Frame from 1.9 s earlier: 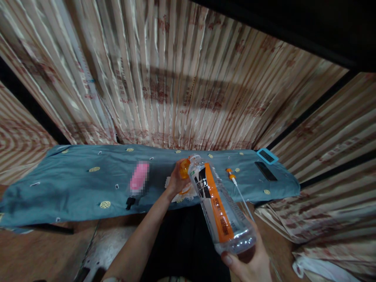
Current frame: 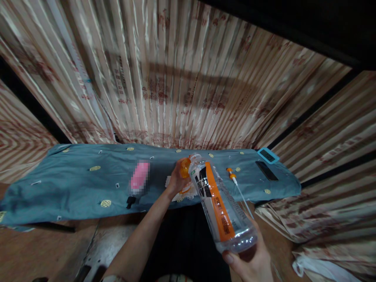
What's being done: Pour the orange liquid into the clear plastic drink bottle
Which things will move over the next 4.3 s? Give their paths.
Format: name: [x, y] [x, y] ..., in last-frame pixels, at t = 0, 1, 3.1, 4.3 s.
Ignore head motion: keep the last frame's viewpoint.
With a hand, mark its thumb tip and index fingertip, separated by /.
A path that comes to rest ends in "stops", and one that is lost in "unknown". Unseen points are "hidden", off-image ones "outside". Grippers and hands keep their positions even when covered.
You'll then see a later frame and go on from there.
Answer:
left hand: [193, 177]/[187, 161] [194, 176]/[187, 161] [192, 176]/[186, 160] [192, 165]/[192, 160]

